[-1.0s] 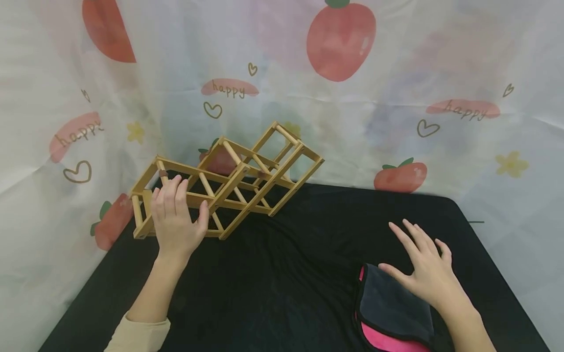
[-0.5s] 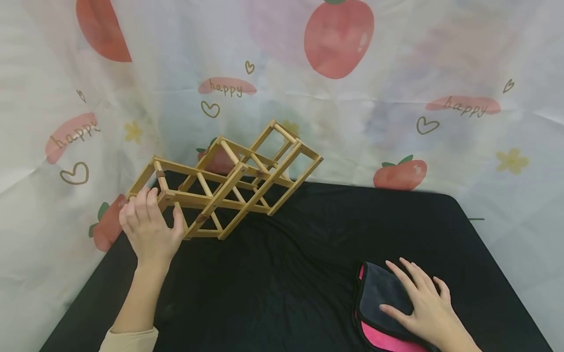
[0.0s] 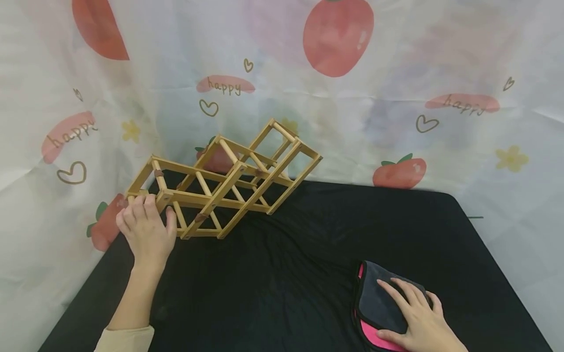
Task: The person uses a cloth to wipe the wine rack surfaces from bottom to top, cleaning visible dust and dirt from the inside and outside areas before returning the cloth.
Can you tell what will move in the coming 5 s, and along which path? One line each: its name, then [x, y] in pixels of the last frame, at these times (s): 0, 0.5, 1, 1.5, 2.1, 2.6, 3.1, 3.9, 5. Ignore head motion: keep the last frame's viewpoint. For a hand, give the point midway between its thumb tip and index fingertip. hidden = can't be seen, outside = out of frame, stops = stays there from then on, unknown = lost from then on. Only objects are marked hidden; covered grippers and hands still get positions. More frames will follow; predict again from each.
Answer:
wooden lattice wine rack: [226, 182] [225, 181] [227, 181] [229, 179] [234, 178] [239, 175] [240, 176] [244, 176] [268, 180]
left hand: [171, 203] [169, 204] [168, 202] [169, 195] [171, 187] [174, 183] [175, 182] [177, 180] [205, 182]

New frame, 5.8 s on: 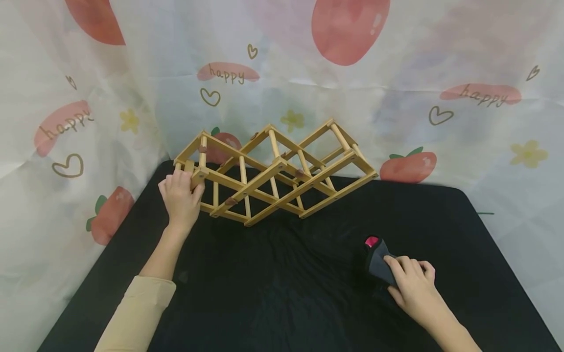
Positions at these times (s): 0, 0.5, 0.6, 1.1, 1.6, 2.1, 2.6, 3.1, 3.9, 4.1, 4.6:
dark gray and pink cloth: [390, 268] [385, 226] [381, 220] [355, 193] [324, 177] [310, 173] [309, 175] [311, 177] [323, 193] [323, 192] [307, 181]
right hand: [396, 273] [393, 232] [390, 226] [365, 204] [332, 185] [313, 179] [304, 173] [308, 172] [325, 193] [323, 193] [306, 180]

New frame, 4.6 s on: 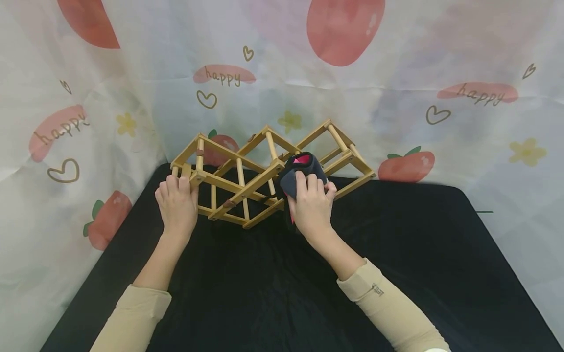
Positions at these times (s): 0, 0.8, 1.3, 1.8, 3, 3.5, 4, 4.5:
dark gray and pink cloth: [304, 183] [310, 191] [304, 184] [314, 190] [270, 198] [258, 203] [250, 205] [248, 207]
right hand: [303, 182] [312, 188] [306, 185] [315, 190] [266, 206] [254, 207] [239, 208] [237, 209]

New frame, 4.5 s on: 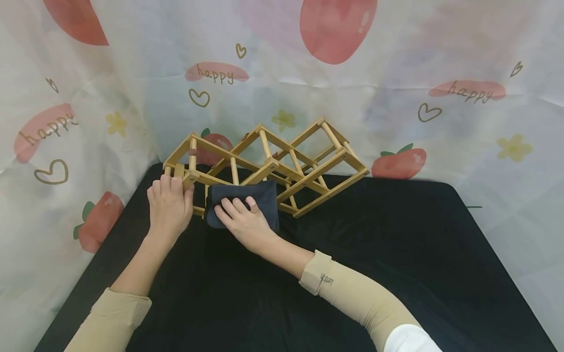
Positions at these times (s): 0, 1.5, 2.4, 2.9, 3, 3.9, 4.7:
dark gray and pink cloth: [242, 206] [235, 212] [230, 215] [231, 213] [232, 213] [242, 208] [232, 221]
right hand: [231, 208] [222, 211] [217, 216] [220, 214] [222, 213] [231, 211] [220, 226]

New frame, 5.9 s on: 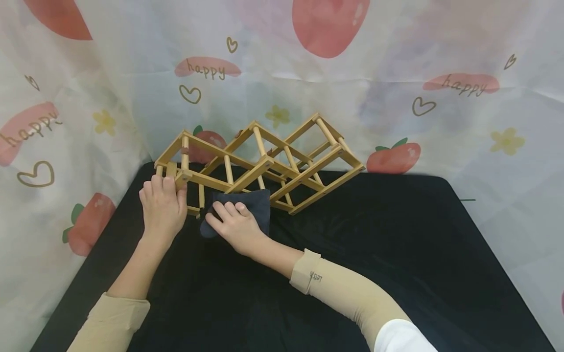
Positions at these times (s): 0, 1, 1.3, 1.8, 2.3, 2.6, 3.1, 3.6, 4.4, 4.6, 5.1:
dark gray and pink cloth: [237, 214] [231, 219] [241, 212] [250, 214] [267, 216] [285, 218] [314, 215] [330, 212] [334, 209] [337, 208] [342, 208]
left hand: [190, 185] [190, 185] [191, 185] [191, 186] [190, 186] [191, 186] [199, 193] [211, 203] [217, 209] [213, 207] [183, 171]
right hand: [225, 213] [220, 222] [228, 214] [238, 217] [257, 220] [275, 221] [302, 218] [319, 214] [322, 211] [324, 210] [330, 210]

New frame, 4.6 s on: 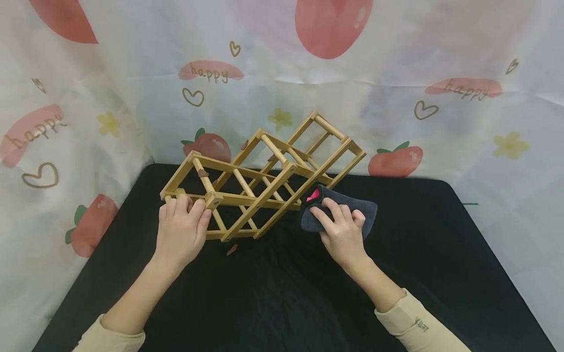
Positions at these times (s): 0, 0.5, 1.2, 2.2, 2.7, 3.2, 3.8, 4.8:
wooden lattice wine rack: [264, 182] [263, 182] [263, 182] [267, 188] [273, 193] [277, 195] stops
dark gray and pink cloth: [338, 211] [344, 211] [348, 211] [364, 206] [367, 203] [357, 196] [306, 184] [253, 190]
left hand: [215, 209] [186, 173] [190, 175] [197, 188] [208, 200] [218, 204] stops
right hand: [326, 213] [332, 213] [338, 213] [352, 205] [355, 203] [347, 197] [308, 191] [262, 199]

